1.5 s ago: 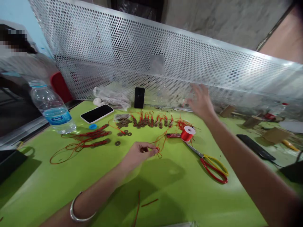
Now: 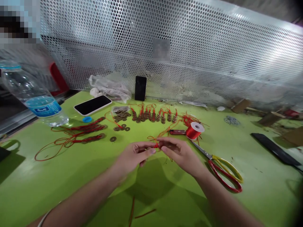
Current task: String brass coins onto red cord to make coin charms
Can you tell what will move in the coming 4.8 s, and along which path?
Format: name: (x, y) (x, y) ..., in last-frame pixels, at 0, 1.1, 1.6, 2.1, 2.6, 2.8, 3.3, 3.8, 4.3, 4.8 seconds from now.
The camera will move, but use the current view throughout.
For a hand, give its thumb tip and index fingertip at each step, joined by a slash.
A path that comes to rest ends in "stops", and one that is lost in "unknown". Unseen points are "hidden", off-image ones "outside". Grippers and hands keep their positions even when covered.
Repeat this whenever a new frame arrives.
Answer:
left hand: (159, 151)/(159, 147) (155, 148)/(153, 144) (157, 151)/(155, 151) (154, 151)/(156, 149) (155, 153)/(156, 154) (156, 151)/(157, 149) (153, 145)/(155, 143) (152, 144)/(151, 145) (156, 149)/(159, 147) (157, 150)/(158, 149)
right hand: (161, 149)/(156, 141) (161, 146)/(163, 148) (162, 149)/(163, 150) (158, 149)/(159, 153) (158, 149)/(159, 154) (160, 147)/(161, 152) (164, 148)/(165, 151) (163, 150)/(165, 153) (163, 153)/(161, 153) (164, 154)/(158, 154)

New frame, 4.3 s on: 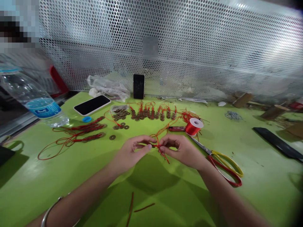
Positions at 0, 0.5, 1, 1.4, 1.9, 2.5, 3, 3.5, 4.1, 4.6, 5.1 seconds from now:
red cord with brass coin charm: (157, 146) (154, 148) (161, 147) (160, 152) (159, 152) (155, 154) (154, 151) (154, 148) (153, 146) (145, 140) (149, 140)
left hand: (154, 146)/(157, 144) (154, 146)/(156, 146) (159, 198)/(182, 202) (157, 154)/(158, 155) (158, 158)/(158, 146) (153, 154)/(155, 154) (153, 151)/(155, 150) (156, 148)/(156, 149) (155, 147)/(155, 145) (149, 138)/(147, 139) (150, 142)/(150, 142)
right hand: (160, 149)/(159, 150) (161, 150)/(155, 151) (167, 144)/(164, 146) (166, 147)/(164, 148) (167, 147)/(165, 149) (162, 152)/(161, 153) (161, 151)/(156, 145) (157, 149)/(155, 147) (156, 154)/(153, 161) (154, 163)/(143, 166) (151, 152)/(148, 146)

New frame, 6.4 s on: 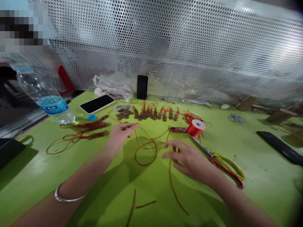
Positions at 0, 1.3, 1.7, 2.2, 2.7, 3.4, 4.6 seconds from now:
red cord with brass coin charm: (138, 129) (148, 137) (152, 140) (154, 142) (161, 158) (164, 158) (151, 136)
left hand: (140, 125)/(138, 126) (149, 137)/(150, 135) (151, 140)/(153, 140) (154, 142)/(154, 143) (163, 161)/(162, 161) (166, 161)/(164, 162) (152, 138)/(153, 137)
right hand: (174, 160)/(163, 160) (152, 143)/(152, 136) (153, 143)/(152, 137) (155, 144)/(154, 140) (204, 77)/(204, 76) (232, 57)/(232, 56) (159, 143)/(161, 147)

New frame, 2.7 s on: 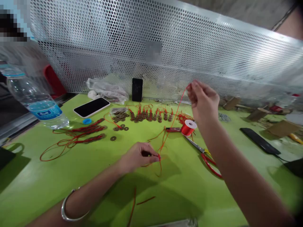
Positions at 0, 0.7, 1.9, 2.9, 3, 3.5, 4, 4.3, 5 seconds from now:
red cord with brass coin charm: (159, 156) (161, 157) (148, 138) (157, 148) (157, 147) (155, 145) (155, 144) (155, 144) (157, 158)
left hand: (161, 160)/(160, 160) (163, 159)/(161, 161) (149, 139)/(151, 138) (153, 150)/(158, 148) (152, 148)/(158, 149) (155, 148)/(158, 145) (152, 145)/(156, 142) (153, 144)/(155, 143) (159, 156)/(158, 161)
right hand: (193, 84)/(193, 83) (215, 66)/(216, 65) (156, 143)/(158, 147) (158, 148)/(156, 147) (157, 148)/(156, 148) (158, 145)/(156, 146) (159, 142)/(160, 145) (159, 142)/(160, 145) (164, 156)/(162, 156)

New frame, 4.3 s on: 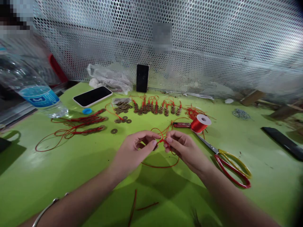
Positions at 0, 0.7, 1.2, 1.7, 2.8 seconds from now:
red cord with brass coin charm: (160, 141) (163, 160) (161, 147) (156, 146) (149, 135)
left hand: (158, 142)/(161, 140) (166, 158)/(164, 164) (166, 152)/(163, 153) (160, 146)/(160, 148) (153, 133)/(151, 138)
right hand: (166, 139)/(166, 142) (172, 158)/(169, 159) (166, 146)/(166, 143) (162, 149)/(159, 145) (176, 139)/(166, 136)

